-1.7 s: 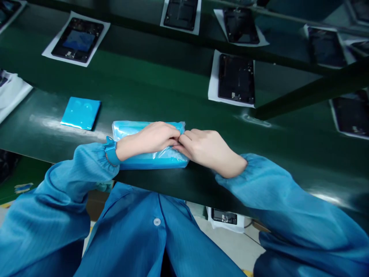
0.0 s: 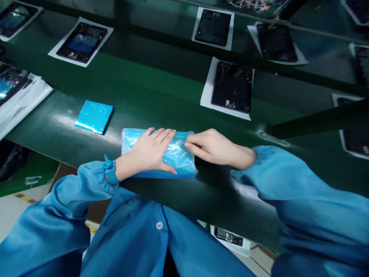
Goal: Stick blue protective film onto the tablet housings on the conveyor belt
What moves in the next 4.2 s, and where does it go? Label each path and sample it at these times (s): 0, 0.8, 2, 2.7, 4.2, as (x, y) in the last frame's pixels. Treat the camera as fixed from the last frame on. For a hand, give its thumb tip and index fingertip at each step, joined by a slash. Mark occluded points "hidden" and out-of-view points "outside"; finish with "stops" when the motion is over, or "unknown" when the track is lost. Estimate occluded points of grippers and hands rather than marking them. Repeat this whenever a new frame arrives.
left hand: (176, 171)/(174, 131) (184, 174)/(194, 158) (153, 149)/(152, 139) (141, 140)/(131, 138) (133, 155)/(124, 137)
right hand: (184, 146)/(194, 153) (235, 155)/(234, 163) (209, 187)/(192, 191) (185, 167)/(188, 170) (184, 171)/(182, 156)

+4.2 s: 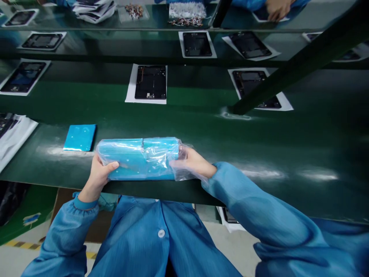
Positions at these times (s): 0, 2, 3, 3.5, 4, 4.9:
clear plastic bag of blue films: (143, 159) (43, 143) (46, 139) stops
thick stack of blue films: (161, 158) (144, 145) (84, 139) (87, 138) (82, 138) (83, 133)
black tablet housing on white sheet: (151, 82) (151, 82) (118, 86) (120, 86) (121, 85) (161, 152)
left hand: (120, 162)/(111, 150) (13, 146)/(21, 148) (66, 132)/(72, 134) (73, 137)/(79, 139) (78, 145)/(76, 161) (76, 136)/(72, 141)
right hand: (168, 164)/(166, 153) (138, 142)/(142, 133) (89, 102)/(101, 105) unknown

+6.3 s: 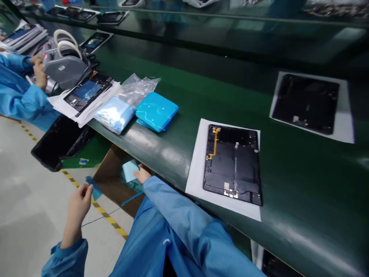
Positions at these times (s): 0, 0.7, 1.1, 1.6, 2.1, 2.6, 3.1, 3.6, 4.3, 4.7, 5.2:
black tablet housing on white sheet: (233, 163) (233, 163) (233, 163) (235, 157) (236, 155) (236, 154) (236, 153) (236, 153) (233, 155) (233, 156) (236, 157)
blue protective film sheet: (93, 188) (226, 175) (257, 153) (244, 156) (243, 157) (242, 156) (241, 156) (240, 154) (247, 150) (245, 153) (242, 152)
left hand: (96, 187)/(92, 194) (179, 173)/(195, 167) (224, 146)/(234, 134) (207, 159)/(207, 158) (207, 159)/(208, 157) (207, 159)/(208, 157) (207, 158)/(209, 157) (208, 158)/(211, 155) (222, 155)/(233, 154) (224, 150)/(237, 153) (212, 127)/(214, 124)
right hand: (124, 167)/(127, 161) (215, 188)/(207, 169) (254, 161)/(259, 165) (254, 159)/(259, 163) (252, 161)/(257, 163) (252, 161)/(256, 164) (252, 160)/(255, 163) (250, 158)/(253, 161) (257, 156)/(255, 158) (258, 163)/(249, 159) (219, 179)/(211, 165)

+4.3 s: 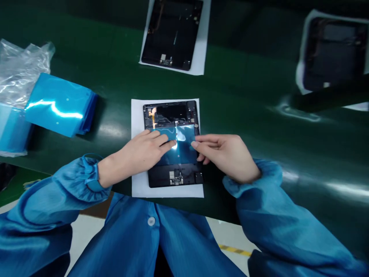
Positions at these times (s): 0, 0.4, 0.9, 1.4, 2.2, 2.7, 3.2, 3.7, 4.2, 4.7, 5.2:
black tablet housing on white sheet: (172, 143) (172, 146) (172, 149) (172, 147) (178, 102) (201, 23) (179, 19) stops
black tablet housing on white sheet: (172, 32) (172, 32) (172, 32) (172, 32) (172, 32) (124, 20) (101, 10) (170, 155) (173, 150) stops
blue protective film sheet: (176, 145) (174, 148) (171, 149) (171, 151) (179, 105) (201, 26) (179, 19) stops
blue protective film sheet: hidden hidden hidden hidden hidden hidden hidden hidden hidden (57, 110) (23, 121)
left hand: (162, 148)/(173, 141) (163, 141)/(177, 139) (144, 118)/(148, 111) (158, 103)/(156, 99) (156, 12)/(157, 26) (124, 32)/(113, 18) (53, 37)/(67, 40) (88, 121)/(77, 116) (82, 119)/(73, 120) (78, 127)/(73, 123) (21, 141)/(27, 144)
right hand: (189, 143)/(192, 142) (191, 152)/(185, 146) (162, 175)/(154, 161) (176, 167)/(173, 146) (202, 118)/(195, 120) (220, 25)/(223, 31) (160, 57)/(135, 81) (182, 153)/(181, 146) (206, 146)/(212, 134) (184, 153)/(188, 139) (117, 180)/(119, 149)

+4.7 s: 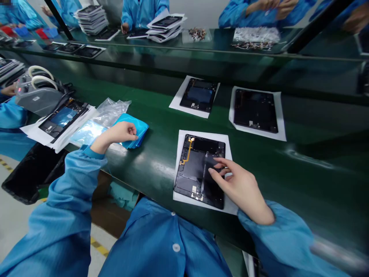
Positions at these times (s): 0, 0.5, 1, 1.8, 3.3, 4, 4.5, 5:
black tablet housing on white sheet: (201, 170) (201, 170) (201, 170) (201, 170) (203, 160) stops
blue protective film sheet: (130, 128) (133, 127) (128, 177) (113, 200) (208, 165) (209, 166) (208, 166) (205, 165)
left hand: (137, 139)/(134, 137) (129, 135)/(126, 138) (131, 180)/(128, 186) (111, 208)/(109, 208) (179, 175)/(179, 174) stops
right hand: (210, 168)/(212, 161) (165, 170)/(166, 153) (132, 187)/(130, 185) (103, 212)/(107, 198) (214, 163)/(223, 173) (214, 165)/(224, 174) (214, 165)/(222, 173) (212, 164)/(220, 172)

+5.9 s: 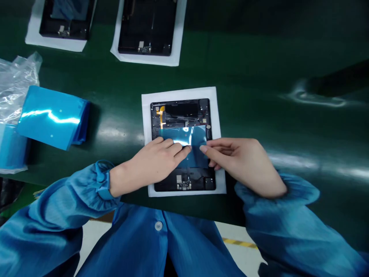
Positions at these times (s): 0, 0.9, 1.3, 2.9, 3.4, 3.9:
black tablet housing on white sheet: (182, 145) (181, 157) (180, 156) (184, 25) (167, 19) (167, 19)
black tablet housing on white sheet: (148, 25) (148, 25) (148, 25) (100, 19) (112, 79) (183, 132)
blue protective film sheet: (183, 146) (181, 154) (178, 154) (185, 23) (167, 19) (167, 19)
left hand: (174, 157)/(187, 149) (154, 140)/(158, 124) (153, 140)/(158, 124) (81, 28)/(68, 27) (68, 95)/(66, 98) (83, 129)/(71, 128)
right hand: (200, 147)/(205, 146) (162, 168)/(160, 144) (171, 163)/(171, 138) (204, 24)/(212, 19) (145, 56)/(128, 78) (195, 129)/(197, 125)

